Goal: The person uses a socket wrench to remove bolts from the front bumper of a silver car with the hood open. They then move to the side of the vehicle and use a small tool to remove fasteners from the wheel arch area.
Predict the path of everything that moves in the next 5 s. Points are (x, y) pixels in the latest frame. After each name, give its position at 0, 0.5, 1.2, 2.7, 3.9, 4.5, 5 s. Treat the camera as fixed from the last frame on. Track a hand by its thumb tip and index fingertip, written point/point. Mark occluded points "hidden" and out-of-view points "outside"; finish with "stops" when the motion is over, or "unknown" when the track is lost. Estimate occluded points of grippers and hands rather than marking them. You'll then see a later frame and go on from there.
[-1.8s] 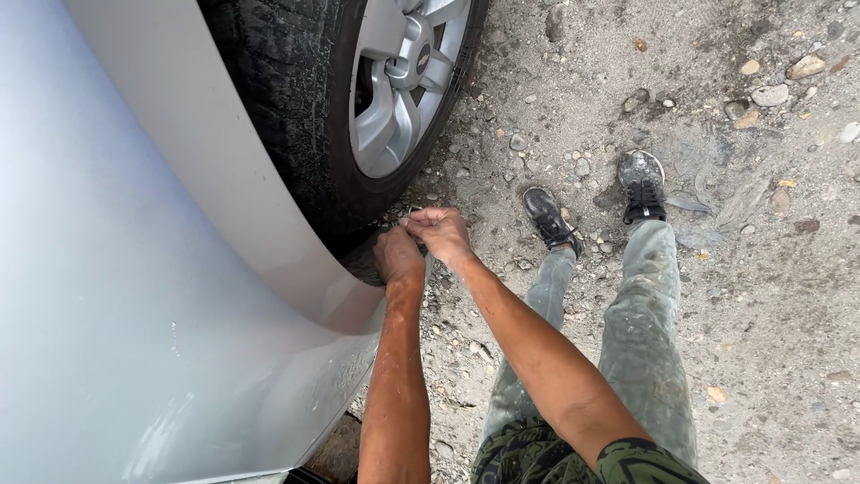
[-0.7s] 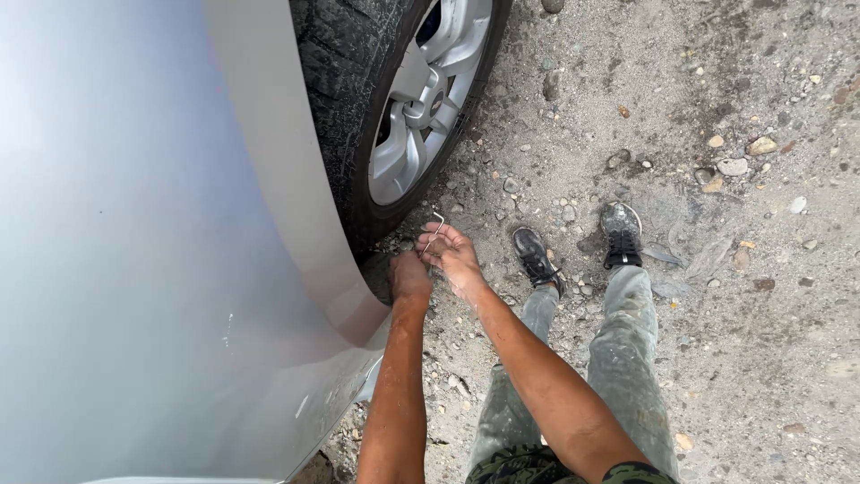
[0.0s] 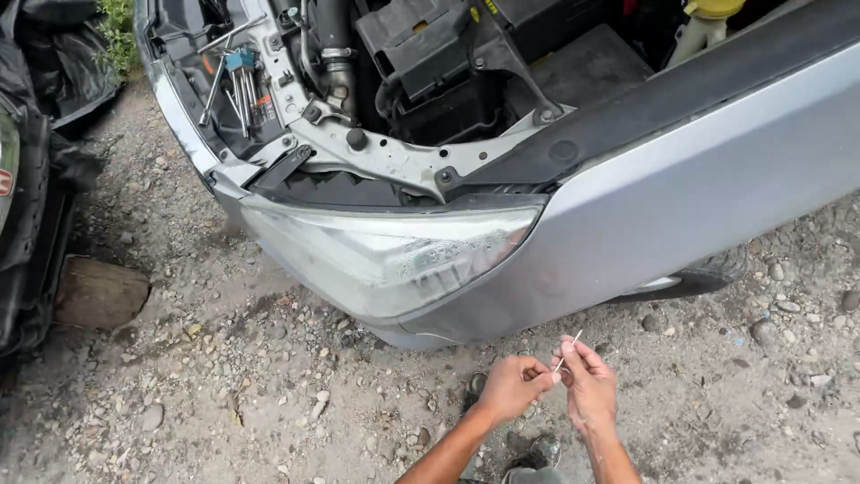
small silver L-shaped hex key: (567, 352) (559, 315) (643, 328) (531, 339) (498, 323) (492, 326) (488, 327)
left hand: (556, 378)/(549, 384) (533, 339)/(539, 344) (618, 343)/(620, 347) (506, 341)/(504, 340) (481, 329)/(479, 325) (479, 329)/(476, 326) (476, 329)/(473, 329)
right hand: (570, 349)/(564, 340) (561, 311)/(556, 304) (674, 321)/(657, 317) (536, 344)/(531, 338) (509, 325)/(504, 325) (503, 331)/(504, 321) (506, 319)/(503, 325)

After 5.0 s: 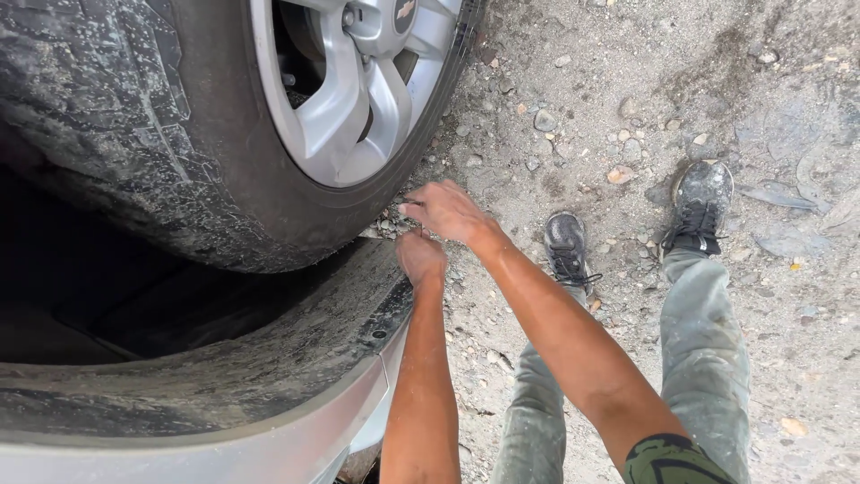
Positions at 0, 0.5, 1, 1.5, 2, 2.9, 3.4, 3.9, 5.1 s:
small silver L-shaped hex key: (422, 226) (426, 221) (430, 215) (429, 244) (426, 251) (401, 241) (386, 236) (395, 227) (389, 258)
left hand: (426, 234)/(427, 236) (445, 233)/(434, 234) (459, 241)/(456, 243) (475, 275)/(472, 272) (472, 265)/(477, 268) (482, 261)/(483, 264) (473, 206)/(474, 203) (480, 228)/(479, 224) (453, 252)/(454, 246)
right hand: (403, 207)/(419, 209) (415, 195)/(422, 209) (422, 217)/(422, 213) (424, 247)/(425, 250) (427, 250)/(430, 250) (427, 246)/(429, 248) (413, 239)/(426, 246) (426, 234)/(432, 236) (428, 252)/(429, 251)

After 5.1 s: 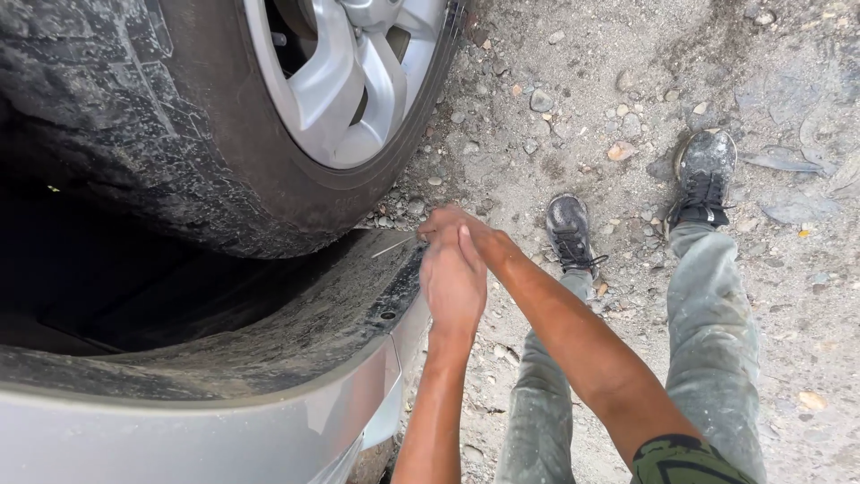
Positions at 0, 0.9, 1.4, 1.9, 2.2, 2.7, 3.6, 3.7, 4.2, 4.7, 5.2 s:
small silver L-shaped hex key: (392, 247) (408, 242) (419, 239) (426, 242) (430, 245) (436, 248) hidden hidden hidden hidden (423, 259)
left hand: (461, 228)/(461, 223) (409, 230)/(400, 223) (417, 223)/(412, 229) (415, 230)/(407, 223) (417, 223)/(410, 223) (421, 225)/(418, 231) (416, 227)/(413, 220) (416, 227)/(412, 219) (418, 221)/(394, 213) (415, 243)/(398, 235) (430, 246)/(417, 238)
right hand: (432, 239)/(433, 238) (436, 236)/(423, 234) (422, 254)/(423, 236) (419, 256)/(425, 243) (420, 263)/(426, 251) (454, 246)/(449, 238) (422, 215)/(422, 210) (423, 215)/(420, 213) (414, 235)/(410, 223) (420, 240)/(409, 236) (419, 274)/(424, 259)

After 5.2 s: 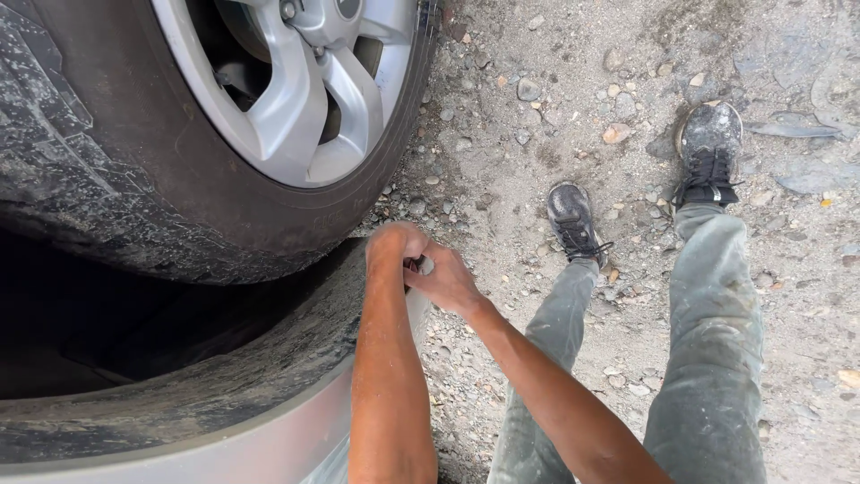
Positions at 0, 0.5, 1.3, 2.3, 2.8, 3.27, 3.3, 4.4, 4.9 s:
small silver L-shaped hex key: (407, 266) (426, 253) (429, 239) (431, 241) (431, 242) (435, 220) (436, 221) (438, 213) (433, 234)
left hand: (415, 252)/(403, 245) (420, 244)/(406, 236) (411, 243)/(407, 237) (404, 237)/(405, 228) (405, 235)/(409, 229) (418, 236)/(408, 231) (419, 235)/(411, 231) (452, 224)/(454, 228) (418, 236)/(405, 226)
right hand: (400, 282)/(407, 266) (436, 271)/(434, 235) (440, 241)/(432, 236) (431, 253)/(438, 268) (434, 244)/(434, 242) (424, 224)/(432, 234) (422, 226)/(435, 238) (439, 190)/(438, 201) (425, 241)/(421, 236)

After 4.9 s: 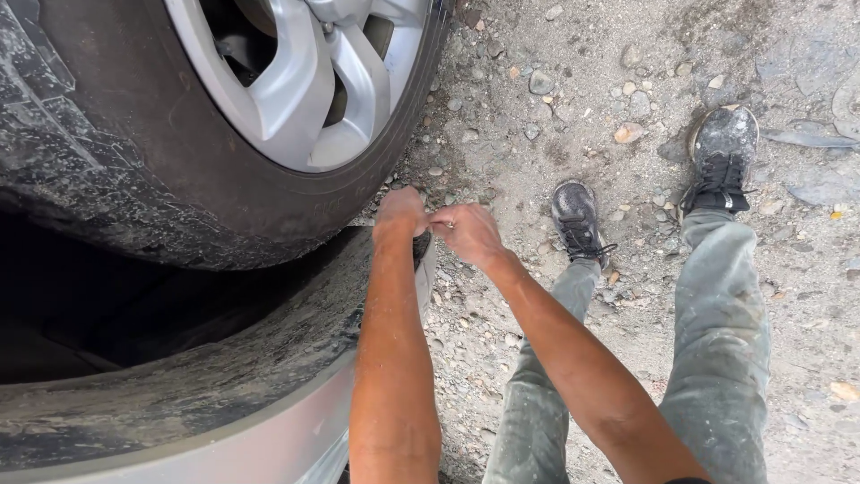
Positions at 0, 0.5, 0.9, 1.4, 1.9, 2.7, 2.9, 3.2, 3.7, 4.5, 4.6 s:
small silver L-shaped hex key: (439, 223) (426, 231) (434, 236) (435, 228) (423, 228) (404, 228) (410, 208) (419, 178) (462, 179) (535, 180) (523, 194)
left hand: (423, 225)/(410, 214) (411, 232)/(409, 216) (410, 230)/(409, 218) (413, 231)/(412, 218) (424, 217)/(412, 217) (388, 231)/(377, 218) (386, 231)/(369, 221) (386, 225)/(372, 215) (490, 159)/(483, 159) (526, 168)/(521, 165) (524, 188)/(520, 186)
right hand: (431, 229)/(427, 225) (437, 231)/(431, 234) (444, 244)/(434, 246) (446, 223)/(436, 221) (418, 242)/(421, 223) (404, 235)/(389, 230) (403, 238)/(390, 235) (433, 221)/(416, 219) (526, 186)/(519, 181) (539, 183)/(525, 154) (529, 203)/(519, 181)

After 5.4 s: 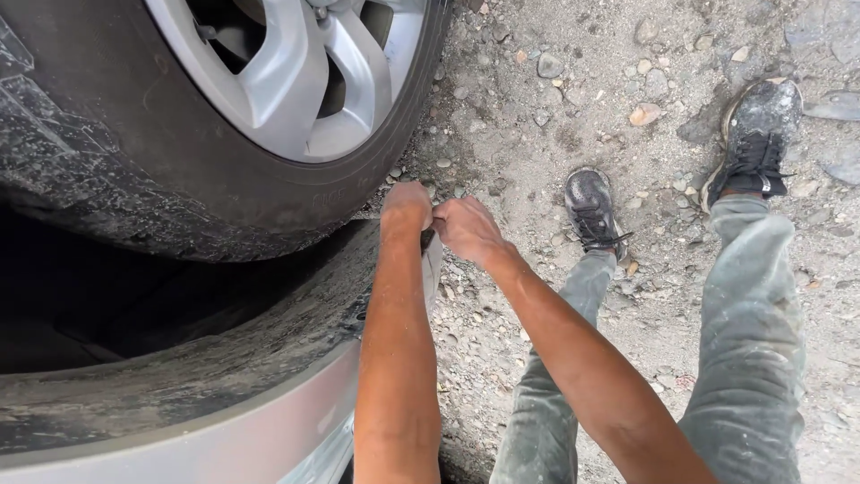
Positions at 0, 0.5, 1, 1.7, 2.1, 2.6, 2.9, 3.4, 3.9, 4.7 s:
small silver L-shaped hex key: (434, 219) (425, 216) (429, 216) (429, 224) (441, 225) (447, 194) (438, 208) hidden hidden (459, 198)
left hand: (418, 221)/(416, 205) (411, 221)/(407, 204) (412, 218)/(408, 203) (416, 223)/(411, 210) (414, 222)/(414, 207) (424, 212)/(422, 206) (427, 207)/(419, 202) (419, 212)/(416, 205) (405, 216)/(402, 211) (471, 194)/(489, 194)
right hand: (436, 223)/(434, 225) (437, 219)/(433, 215) (438, 223)/(437, 226) (443, 230)/(436, 237) (456, 237)/(444, 229) (444, 200)/(446, 190) (429, 224)/(431, 196) (423, 225)/(428, 218) (422, 222)/(417, 225) (463, 188)/(460, 181)

